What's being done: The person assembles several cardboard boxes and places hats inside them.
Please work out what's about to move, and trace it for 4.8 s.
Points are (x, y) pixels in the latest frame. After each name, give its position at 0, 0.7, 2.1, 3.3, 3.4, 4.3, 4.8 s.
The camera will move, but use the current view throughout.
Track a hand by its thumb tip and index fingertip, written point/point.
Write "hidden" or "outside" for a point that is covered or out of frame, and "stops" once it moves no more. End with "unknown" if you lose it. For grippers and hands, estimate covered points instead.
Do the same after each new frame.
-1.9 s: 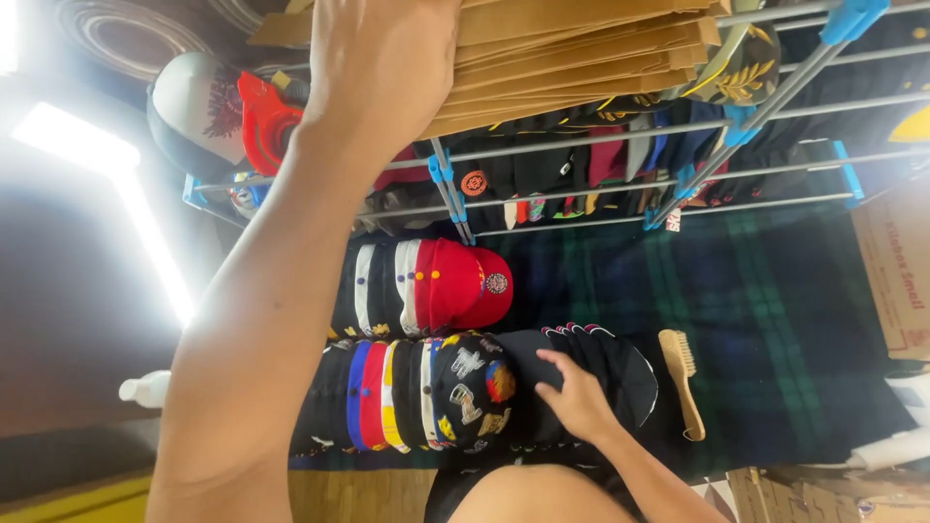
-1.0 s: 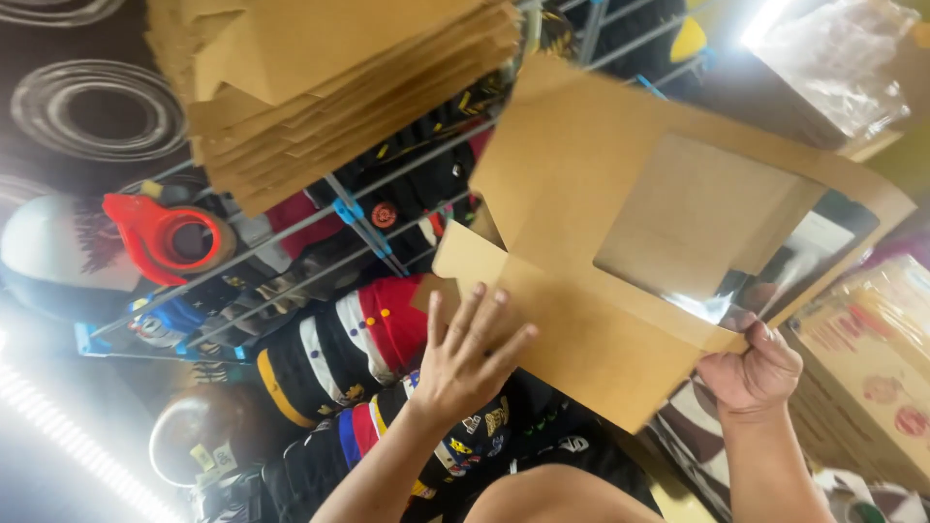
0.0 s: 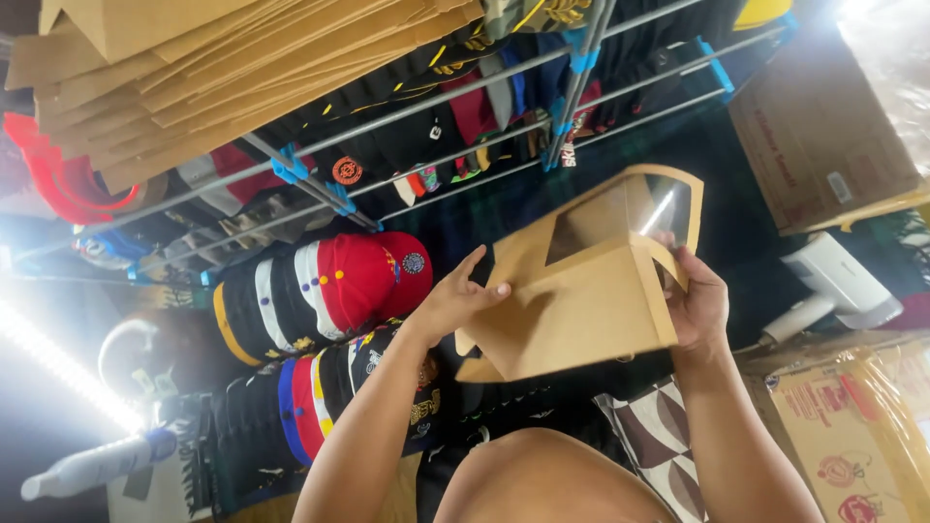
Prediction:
brown cardboard box with clear window: (581, 283) (548, 225) (483, 250) (499, 243) (494, 245) (523, 259) (489, 247)
left hand: (510, 288)/(481, 249) (494, 307)/(465, 207) (423, 314)/(352, 274) (471, 319)/(444, 213) (473, 314)/(460, 205) (479, 319)/(434, 228) (420, 230)/(403, 244)
right hand: (681, 251)/(663, 234) (600, 288)/(608, 228) (572, 244)/(574, 237) (501, 283)/(506, 279) (489, 288)/(495, 274) (571, 278)/(565, 234) (562, 282)/(545, 227)

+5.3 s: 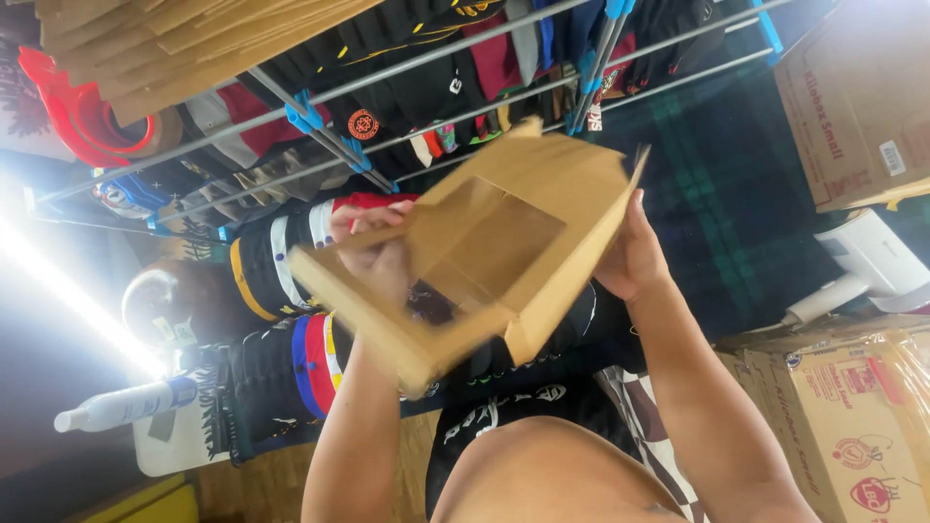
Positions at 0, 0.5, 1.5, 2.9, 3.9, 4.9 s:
brown cardboard box with clear window: (487, 254) (684, 174) (550, 210) (554, 195) (575, 178) (528, 166)
wooden brush: (624, 293) (624, 293) (624, 293) (624, 293) (624, 293) (632, 255)
left hand: (403, 223)/(364, 213) (357, 192)/(337, 175) (514, 280)/(470, 191) (480, 197)/(517, 166) (512, 194)/(525, 151) (510, 204)/(492, 149)
right hand: (638, 186)/(589, 174) (799, 197)/(827, 189) (586, 250)/(618, 221) (570, 227)/(615, 161) (603, 199)/(644, 147) (633, 279)/(638, 256)

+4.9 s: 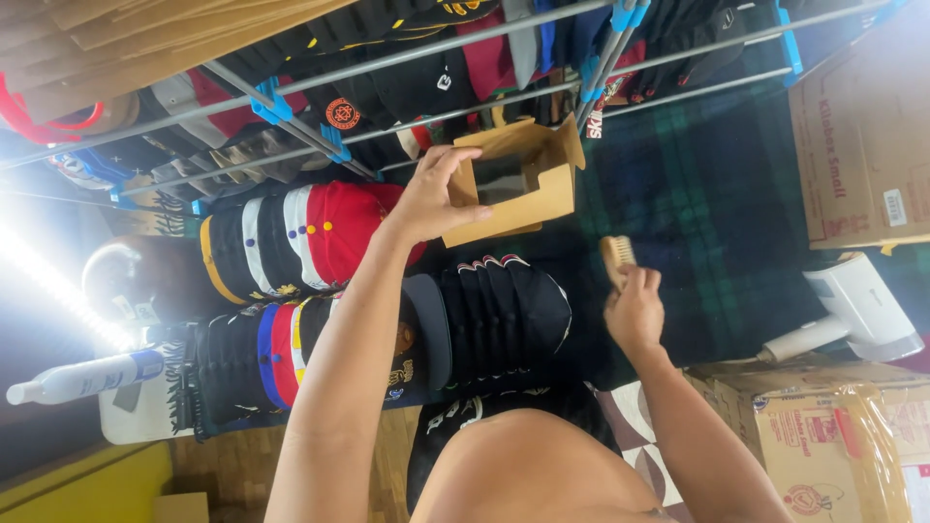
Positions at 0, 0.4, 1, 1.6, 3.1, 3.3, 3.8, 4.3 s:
brown cardboard box with clear window: (516, 177) (512, 187) (500, 167) (502, 189) (504, 188) (497, 195) stops
wooden brush: (619, 270) (624, 266) (635, 257) stops
left hand: (492, 216)/(479, 154) (460, 195)/(479, 170) (496, 211)/(498, 162) (508, 192)/(483, 190) (513, 219)/(495, 195) (516, 223)/(503, 193) (463, 205)/(463, 183) (469, 191)/(475, 150)
right hand: (616, 296)/(624, 274) (558, 196)/(589, 150) (551, 201)/(564, 142) (551, 225)/(568, 173) (528, 180)/(545, 158) (520, 195)/(534, 174) (524, 198)/(534, 148) (524, 210)/(530, 157)

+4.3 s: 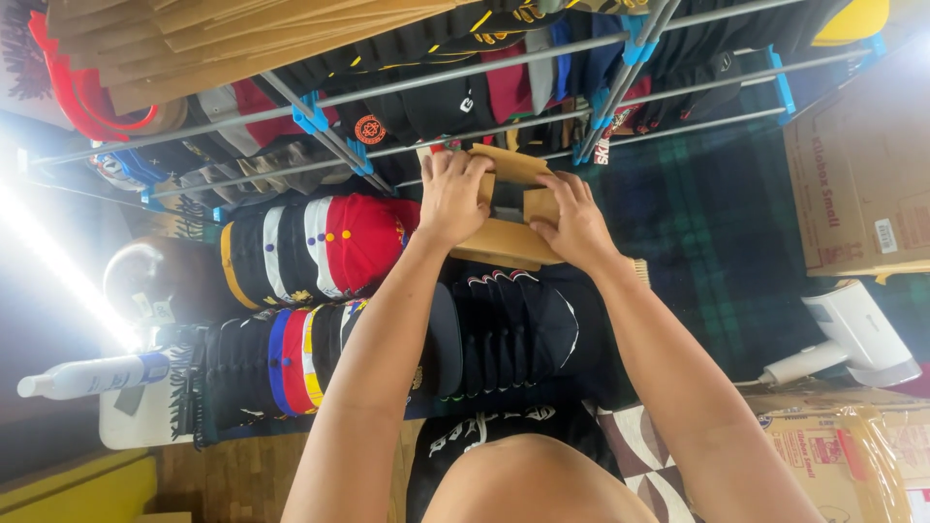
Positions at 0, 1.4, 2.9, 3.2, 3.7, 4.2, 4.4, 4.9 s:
brown cardboard box with clear window: (506, 206) (511, 216) (516, 217) (517, 219) (513, 223) (536, 190) (498, 217) (407, 254)
left hand: (481, 206)/(489, 167) (492, 199)/(473, 173) (507, 272)/(488, 182) (518, 260)/(476, 196) (494, 268)/(491, 181) (496, 251)/(460, 131) (439, 258)/(393, 151) (335, 290)/(335, 242)
right hand: (534, 225)/(541, 175) (528, 200)/(531, 170) (548, 184)/(571, 167) (542, 195)/(566, 175) (527, 210)/(545, 177) (625, 243)/(624, 233) (589, 256)/(577, 239) (570, 233)/(604, 191)

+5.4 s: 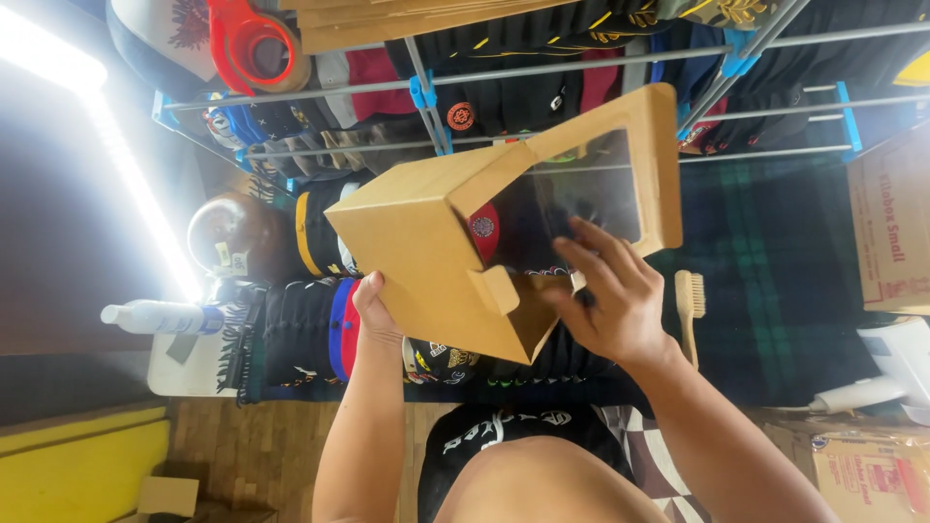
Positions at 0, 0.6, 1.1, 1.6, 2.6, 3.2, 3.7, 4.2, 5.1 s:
brown cardboard box with clear window: (465, 247) (505, 279) (564, 298) (567, 255) (662, 184) (608, 196) (608, 196) (608, 196) (611, 181)
black cap with colorful patches: (443, 359) (443, 359) (443, 359) (443, 359) (443, 359) (468, 321) (462, 310) (616, 245) (696, 135)
left hand: (379, 271)/(394, 231) (416, 298)/(422, 256) (496, 298)/(482, 219) (482, 260)/(451, 200) (476, 267)/(446, 230) (458, 315)/(406, 293) (428, 283)/(422, 260) (541, 204)/(557, 200) (548, 193)/(574, 140)
right hand: (545, 289)/(554, 240) (510, 302)/(503, 293) (499, 265)/(495, 253) (574, 231)/(560, 229) (645, 237)/(637, 213) (614, 244)/(614, 197) (598, 295)/(593, 251) (682, 303)/(667, 298) (702, 190)/(689, 190)

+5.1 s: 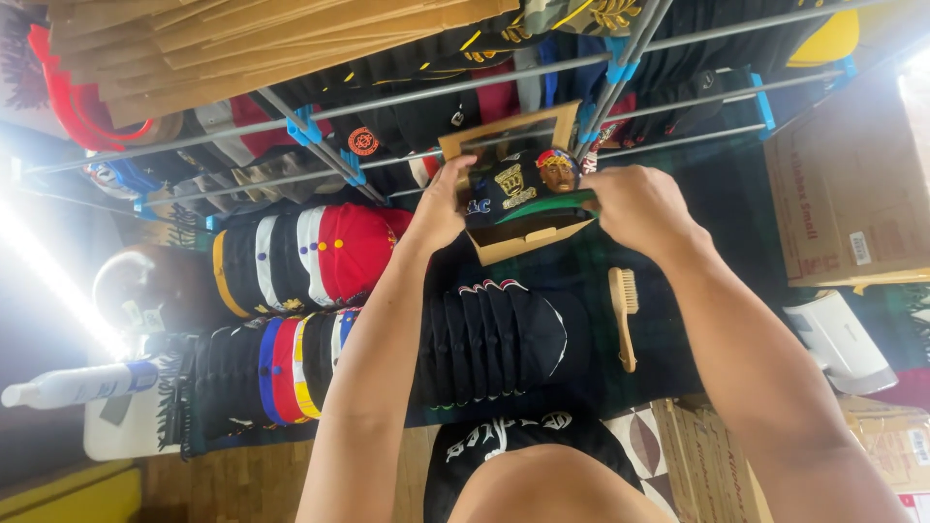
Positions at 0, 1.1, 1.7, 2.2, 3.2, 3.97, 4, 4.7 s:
brown cardboard box with clear window: (520, 196) (523, 197) (486, 215) (489, 220) (485, 223) stops
black cap with colorful patches: (529, 189) (478, 222) (478, 222) (478, 222) hidden hidden hidden hidden
left hand: (461, 213)/(478, 158) (483, 221)/(479, 171) (439, 224)/(414, 191) (462, 256)/(450, 217) (443, 260)/(452, 242) (488, 262)/(494, 256) (488, 262)/(493, 256) (466, 251)/(413, 230)
right hand: (605, 201)/(592, 202) (587, 185)/(597, 178) (545, 214)/(546, 206) (553, 224)/(553, 192) (536, 244)/(536, 235) (540, 245)/(540, 231) (540, 245)/(540, 231) (537, 243)/(560, 219)

